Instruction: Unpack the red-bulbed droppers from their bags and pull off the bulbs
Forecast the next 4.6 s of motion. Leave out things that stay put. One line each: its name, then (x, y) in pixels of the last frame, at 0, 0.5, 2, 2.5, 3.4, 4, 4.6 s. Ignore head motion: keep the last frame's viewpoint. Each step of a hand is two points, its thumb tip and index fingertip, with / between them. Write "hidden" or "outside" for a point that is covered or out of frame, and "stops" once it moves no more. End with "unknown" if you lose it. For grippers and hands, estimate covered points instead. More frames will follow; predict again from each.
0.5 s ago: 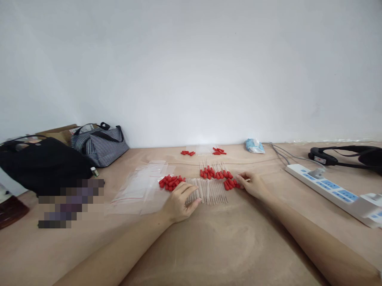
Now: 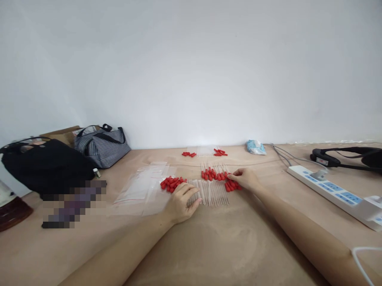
clear glass dropper tube: (225, 169) (226, 168) (190, 182) (190, 188) hidden hidden hidden
red rubber bulb: (230, 175) (229, 173) (228, 176) (238, 176) hidden hidden hidden
clear glass dropper tube: hidden hidden hidden hidden (226, 169) (220, 168) (201, 200)
red rubber bulb: hidden hidden hidden hidden (229, 175) (223, 173) (210, 199)
left hand: (199, 199)/(200, 192) (197, 195)/(201, 186) (183, 191)/(190, 182) (190, 192)/(194, 192) (184, 193)/(193, 192) (187, 193)/(194, 183) (199, 202)/(201, 202)
right hand: (228, 176)/(232, 179) (232, 172)/(229, 177) (231, 182)/(225, 176) (239, 177)/(240, 178) (230, 174)/(236, 181) (225, 175)/(226, 178) (210, 200)/(207, 194)

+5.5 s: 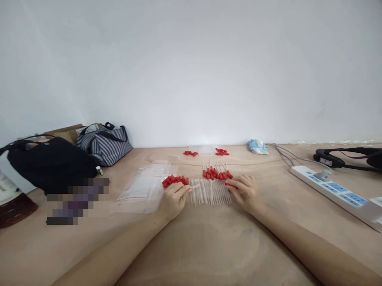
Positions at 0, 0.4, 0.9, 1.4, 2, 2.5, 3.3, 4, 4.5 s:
clear glass dropper tube: (194, 187) (202, 183) (209, 192) hidden hidden hidden hidden hidden hidden
red rubber bulb: (228, 185) (242, 170) (239, 176) hidden hidden hidden hidden hidden hidden
left hand: (190, 190)/(193, 190) (199, 186)/(205, 185) (211, 197)/(215, 188) (203, 209)/(201, 188) (211, 215)/(205, 188) (213, 208)/(207, 186) (211, 205)/(205, 184) (199, 198)/(201, 199) (198, 199)/(198, 203)
right hand: (229, 187)/(224, 184) (241, 172)/(241, 170) (234, 175)/(236, 179) (230, 169)/(233, 173) (229, 170)/(232, 170) unknown

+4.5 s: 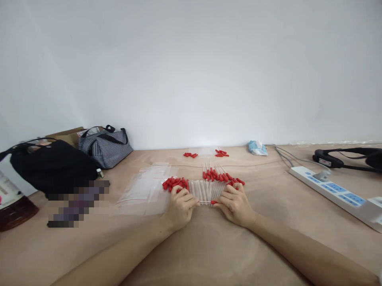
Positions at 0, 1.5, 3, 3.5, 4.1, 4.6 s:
red rubber bulb: (214, 203) (244, 177) hidden hidden hidden hidden
clear glass dropper tube: hidden hidden (202, 204) (202, 207) (192, 187) (215, 185)
red rubber bulb: hidden hidden (212, 203) (210, 207) (227, 188) (239, 173)
left hand: (198, 201)/(198, 205) (199, 205)/(200, 192) (202, 205)/(203, 202) (200, 205)/(199, 207) (186, 198)/(193, 191) (214, 193)/(221, 188)
right hand: (215, 203)/(217, 205) (243, 176)/(243, 181) (212, 204)/(212, 202) (215, 206)/(214, 208) (228, 191)/(224, 189) (241, 174)/(242, 176)

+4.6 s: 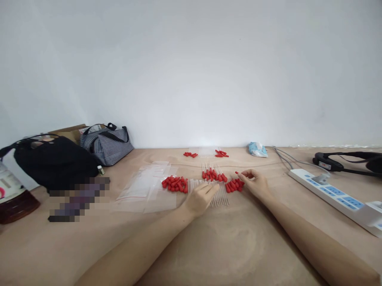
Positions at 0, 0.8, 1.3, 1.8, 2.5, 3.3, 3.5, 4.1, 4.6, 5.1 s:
clear glass dropper tube: hidden hidden hidden (223, 163) (204, 205) (203, 208) (203, 209) (196, 191) (218, 190) (221, 196)
red rubber bulb: hidden hidden hidden (228, 171) (213, 205) (210, 209) (211, 209) (229, 179) (240, 173) (235, 179)
left hand: (212, 192)/(219, 188) (197, 205)/(200, 198) (193, 202)/(196, 201) (192, 202)/(196, 200) (201, 205)/(203, 203) (200, 206)/(199, 209) (200, 207)/(199, 210) (188, 198)/(195, 192) (218, 196)/(219, 200) (224, 207)/(222, 201)
right hand: (239, 175)/(241, 177) (235, 171)/(235, 174) (220, 171)/(226, 172) (223, 164)/(226, 168) (210, 204)/(211, 206) (212, 211)/(214, 212) (214, 213)/(216, 214) (233, 183)/(227, 180) (242, 177)/(240, 175) (233, 178)/(231, 178)

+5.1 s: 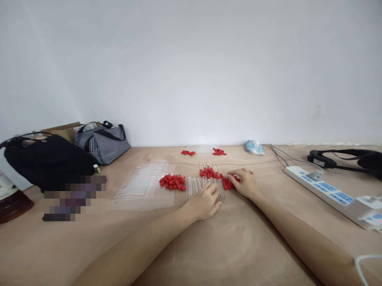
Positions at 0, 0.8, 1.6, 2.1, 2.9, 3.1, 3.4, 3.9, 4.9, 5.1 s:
clear glass dropper tube: hidden (218, 169) (208, 192) (204, 204) (216, 191) (215, 181) (211, 185) hidden hidden hidden
red rubber bulb: hidden (218, 176) (198, 193) (195, 203) (178, 189) (160, 172) (156, 177) stops
clear glass dropper tube: hidden hidden hidden hidden hidden hidden hidden hidden (206, 174) (194, 196)
red rubber bulb: hidden hidden hidden hidden hidden hidden hidden hidden (215, 177) (206, 195)
left hand: (221, 204)/(219, 198) (196, 205)/(200, 204) (199, 200)/(202, 188) (197, 205)/(196, 203) (175, 192)/(181, 187) (158, 176)/(161, 169) (158, 178)/(157, 175) (159, 178)/(161, 177) (183, 197)/(188, 190) (188, 197)/(192, 189)
right hand: (230, 175)/(228, 176) (218, 170)/(220, 168) (210, 197)/(212, 195) (210, 204)/(207, 203) (219, 193)/(214, 192) (220, 185)/(216, 184) (212, 181)/(210, 184) (204, 190)/(208, 188) (217, 177)/(218, 181) (212, 196)/(212, 199)

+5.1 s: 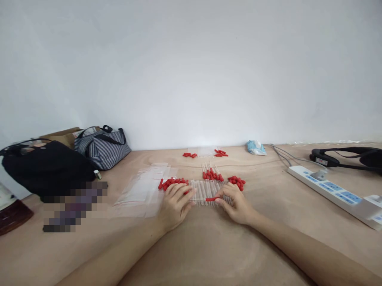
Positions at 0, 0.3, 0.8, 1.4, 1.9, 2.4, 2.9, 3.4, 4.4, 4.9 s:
clear glass dropper tube: (199, 199) (201, 203) (201, 208) (166, 174) (165, 174) (190, 183) (201, 194) hidden hidden hidden
red rubber bulb: (211, 199) (212, 202) (210, 208) (231, 198) (229, 189) (230, 185) (232, 171) hidden hidden hidden
red-bulbed glass dropper: hidden hidden hidden hidden hidden hidden hidden (220, 174) (213, 192) (208, 205)
left hand: (193, 201)/(197, 193) (197, 202)/(197, 204) (197, 205)/(196, 209) (164, 181)/(168, 176) (164, 182)/(166, 177) (184, 194)/(191, 189) (205, 202)/(205, 197) (205, 212)/(202, 192) (201, 198)/(202, 184) (200, 202)/(200, 204)
right hand: (217, 199)/(218, 202) (212, 206)/(210, 200) (214, 211)/(212, 212) (224, 211)/(229, 200) (225, 195)/(227, 192) (228, 184)/(227, 183) (231, 173)/(230, 174) (221, 173)/(226, 177) (219, 193)/(221, 195) (214, 206)/(212, 204)

